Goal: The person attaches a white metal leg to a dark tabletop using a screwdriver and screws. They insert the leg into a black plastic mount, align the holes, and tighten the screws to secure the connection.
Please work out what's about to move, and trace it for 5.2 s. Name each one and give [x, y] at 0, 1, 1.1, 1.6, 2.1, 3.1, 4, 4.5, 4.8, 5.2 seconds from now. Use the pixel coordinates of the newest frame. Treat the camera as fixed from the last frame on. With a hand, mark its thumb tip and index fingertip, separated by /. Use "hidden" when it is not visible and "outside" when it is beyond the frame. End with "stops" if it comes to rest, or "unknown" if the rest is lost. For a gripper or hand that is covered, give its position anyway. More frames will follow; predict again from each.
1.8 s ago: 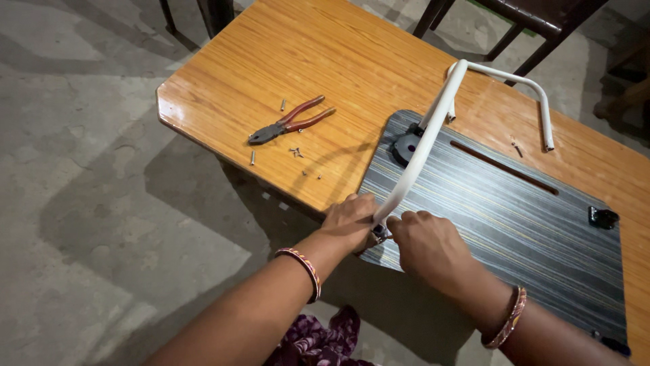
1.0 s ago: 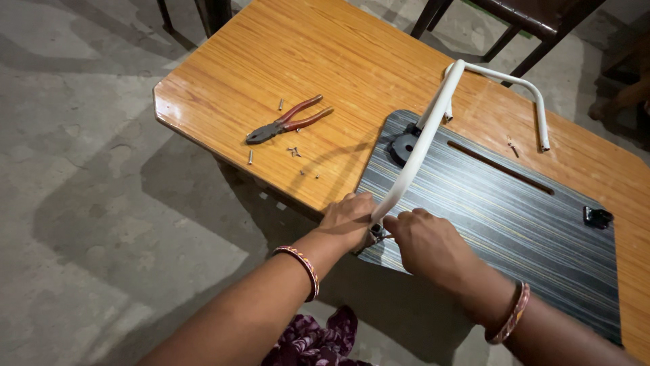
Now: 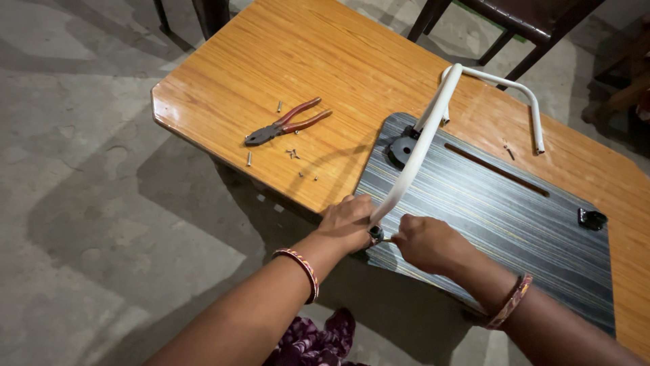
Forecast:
right hand: [393, 237]/[407, 235] [395, 239]/[402, 243] [395, 238]/[400, 239] [406, 237]/[394, 232] [399, 241]/[396, 242] [403, 243]/[396, 240] [390, 240]/[392, 238] [391, 235]/[394, 230] [402, 244]/[398, 231] [393, 245]/[403, 238]

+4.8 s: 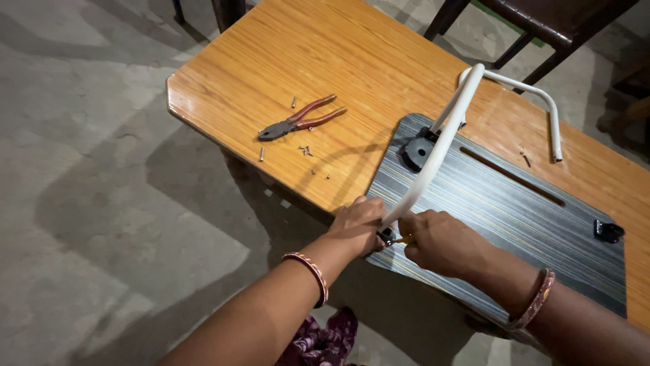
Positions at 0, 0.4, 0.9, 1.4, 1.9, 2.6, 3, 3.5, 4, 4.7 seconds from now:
right hand: [413, 247]/[408, 234] [403, 248]/[414, 241] [420, 237]/[416, 240] [405, 243]/[410, 240] [410, 244]/[416, 245] [409, 244]/[410, 233] [417, 242]/[406, 238] [408, 240]/[416, 243] stops

